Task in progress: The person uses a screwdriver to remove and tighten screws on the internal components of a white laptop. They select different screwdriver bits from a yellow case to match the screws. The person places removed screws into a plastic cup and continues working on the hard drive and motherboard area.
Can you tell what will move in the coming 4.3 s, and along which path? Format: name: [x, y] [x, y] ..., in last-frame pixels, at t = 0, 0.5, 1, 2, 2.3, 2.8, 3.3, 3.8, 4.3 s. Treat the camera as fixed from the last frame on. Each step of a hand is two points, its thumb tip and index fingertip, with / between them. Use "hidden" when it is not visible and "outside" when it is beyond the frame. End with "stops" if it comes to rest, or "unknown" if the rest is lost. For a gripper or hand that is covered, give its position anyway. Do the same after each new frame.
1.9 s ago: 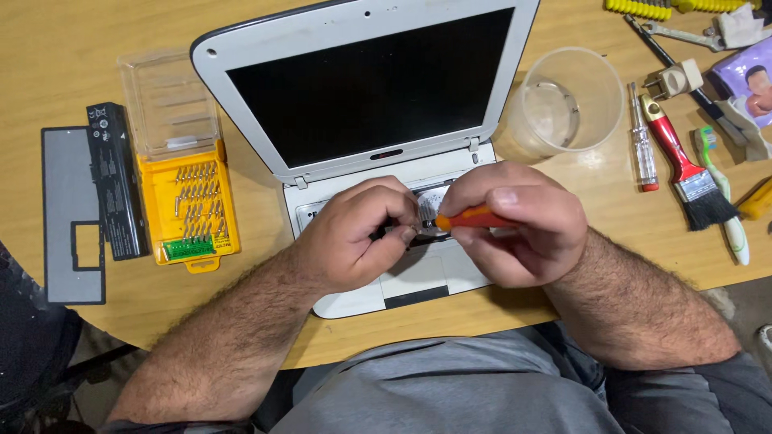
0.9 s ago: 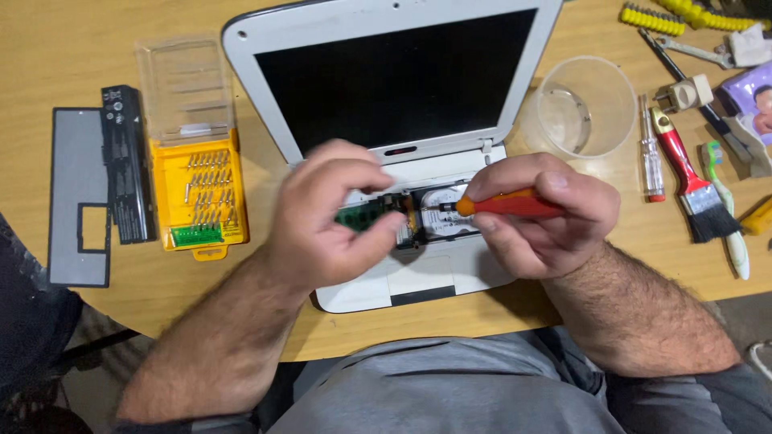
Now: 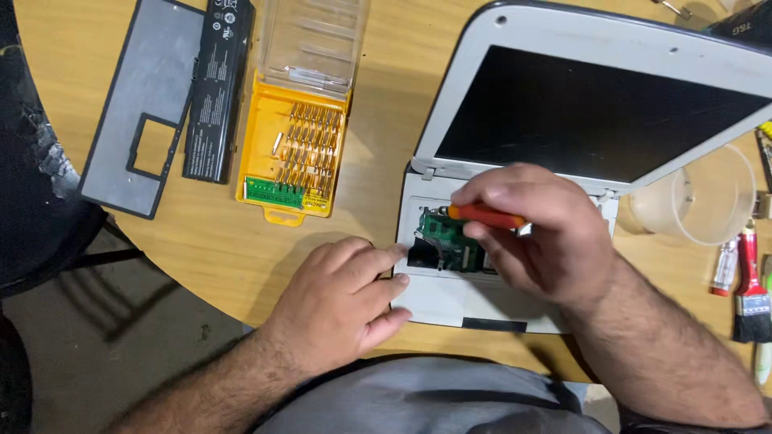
orange and red screwdriver: [485, 216] [469, 212] [456, 213] [435, 215] [437, 220] [445, 219] [450, 218] [448, 226] [448, 211]
left hand: [407, 312]/[401, 282] [417, 319]/[399, 275] [417, 322]/[399, 272] [414, 324]/[397, 277] [417, 325]/[397, 280] [413, 325]/[400, 272] [443, 214]/[433, 198] [457, 229]/[432, 208] [444, 230]/[444, 190]
right hand: [473, 230]/[489, 193] [458, 221]/[465, 192] [448, 220]/[448, 195] [429, 227]/[440, 206] [444, 230]/[447, 214] [449, 225]/[461, 208] [454, 224]/[461, 211] [430, 251]/[460, 224] [435, 231]/[465, 203]

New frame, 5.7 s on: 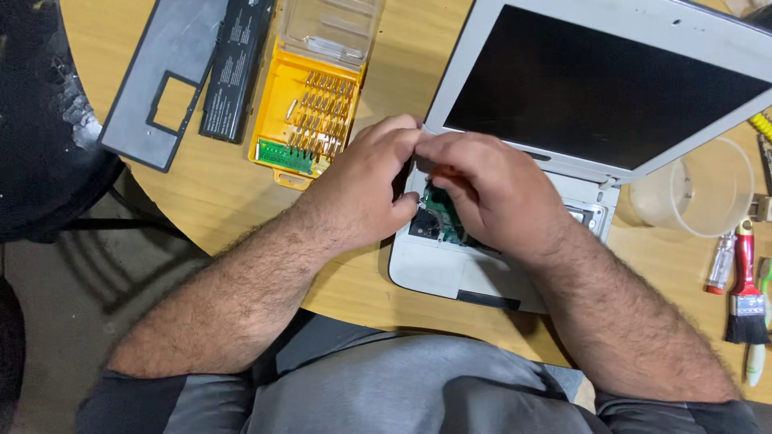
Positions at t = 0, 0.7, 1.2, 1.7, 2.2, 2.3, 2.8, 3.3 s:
left hand: [410, 198]/[429, 150] [410, 197]/[423, 161] [410, 198]/[423, 164] [411, 199]/[425, 157] [411, 201]/[424, 165] [412, 201]/[421, 163] [410, 202]/[426, 156] [412, 197]/[423, 164]
right hand: [436, 173]/[429, 157] [443, 171]/[427, 154] [442, 172]/[434, 154] [441, 179]/[429, 178] [434, 180]/[439, 166] stops

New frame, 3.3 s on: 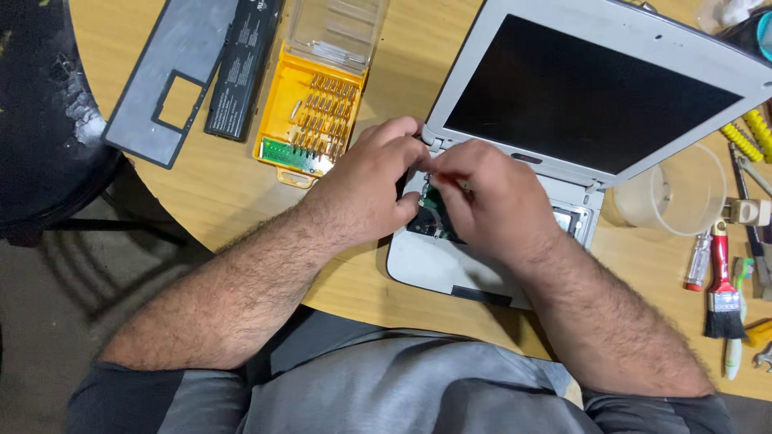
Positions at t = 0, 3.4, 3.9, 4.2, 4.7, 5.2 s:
orange and red screwdriver: [444, 177] hidden outside outside outside outside
left hand: [414, 197]/[425, 165] [422, 64]/[428, 49] [425, 68]/[440, 8] unknown

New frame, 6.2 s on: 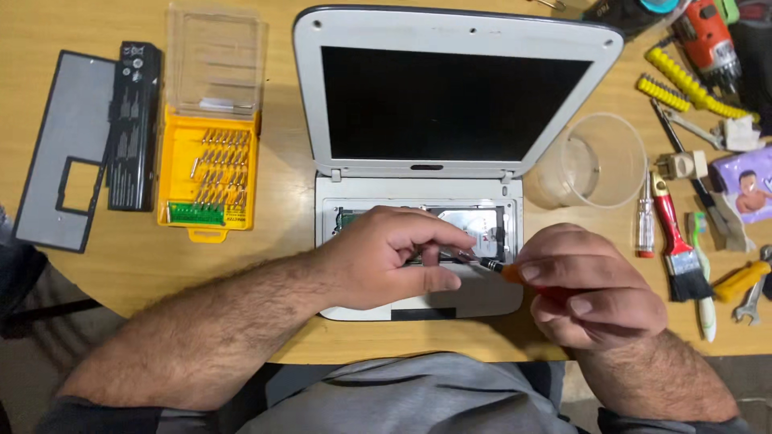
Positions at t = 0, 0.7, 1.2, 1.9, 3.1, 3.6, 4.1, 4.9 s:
orange and red screwdriver: [531, 280] [516, 288] [514, 290] [523, 292] [466, 270] [445, 259] [434, 259] [433, 258]
left hand: [459, 283]/[473, 243] [448, 261]/[453, 261] [447, 264]/[451, 264] [453, 273]/[448, 270] [348, 252]/[357, 244] [355, 288]/[351, 260] stops
right hand: [543, 309]/[580, 308] [524, 317]/[553, 309] [521, 319]/[554, 314] [501, 327]/[532, 307] [469, 281]/[479, 256] [449, 273]/[454, 254] [446, 274]/[440, 258] [438, 268]/[441, 254]

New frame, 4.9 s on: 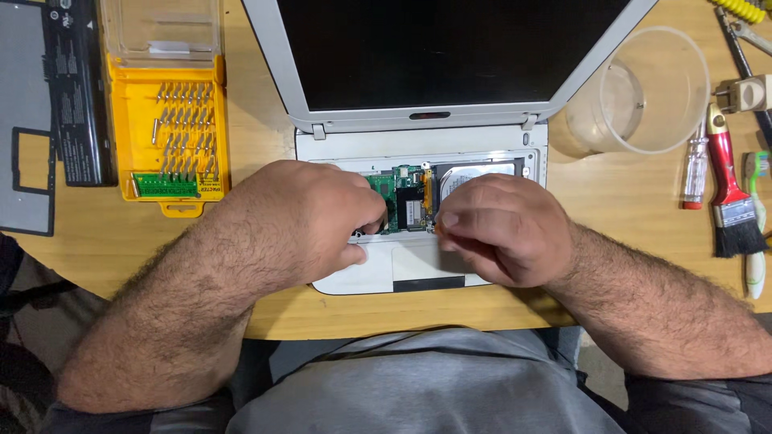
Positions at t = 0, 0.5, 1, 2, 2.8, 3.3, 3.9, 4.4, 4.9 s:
orange and red screwdriver: [442, 229] [444, 226] [445, 231] [447, 240] [442, 252] [441, 248] [446, 246] [442, 239] [442, 237]
left hand: [355, 258]/[354, 230] [355, 256]/[357, 231] [377, 252]/[367, 226] [400, 216]/[404, 205] [452, 268]/[446, 243] [449, 259]/[448, 233] [420, 228]/[448, 207] [389, 213]/[404, 203] [389, 239]/[391, 222]
right hand: [447, 239]/[451, 225] [451, 237]/[455, 226] [447, 260]/[432, 235] [437, 272]/[463, 247] [454, 276]/[455, 262] [444, 273]/[453, 252] [437, 271]/[464, 251] [450, 264]/[456, 243] [448, 254]/[454, 244]

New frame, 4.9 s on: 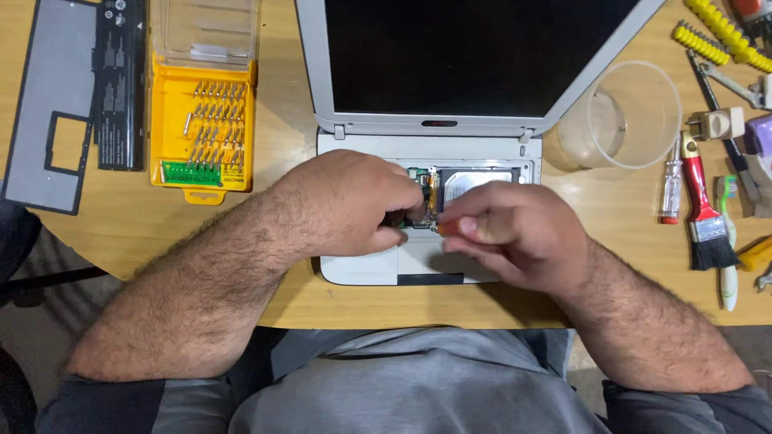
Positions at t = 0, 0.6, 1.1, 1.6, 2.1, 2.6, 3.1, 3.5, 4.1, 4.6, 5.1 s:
orange and red screwdriver: [450, 227] [446, 226] [448, 224] [453, 238] [452, 238] [534, 216] [655, 268] [612, 254] [612, 231] [611, 238] [608, 245]
left hand: [397, 233]/[400, 219] [394, 237]/[401, 225] [394, 238]/[399, 226] [391, 238]/[399, 225] [389, 237]/[398, 225] [391, 248]/[397, 229] [388, 289]/[400, 245] [364, 298]/[369, 274] [347, 320]/[347, 297] [150, 228]/[128, 200] [62, 214]/outside
right hand: [454, 244]/[461, 231] [446, 236]/[454, 219] [444, 237]/[452, 215] [454, 248]/[459, 245] [448, 246]/[460, 243] [526, 239]/[571, 225] [641, 253]/[662, 260] [587, 262]/[610, 264] [599, 243]/[607, 240] [595, 243]/[608, 241] [588, 247]/[602, 243]

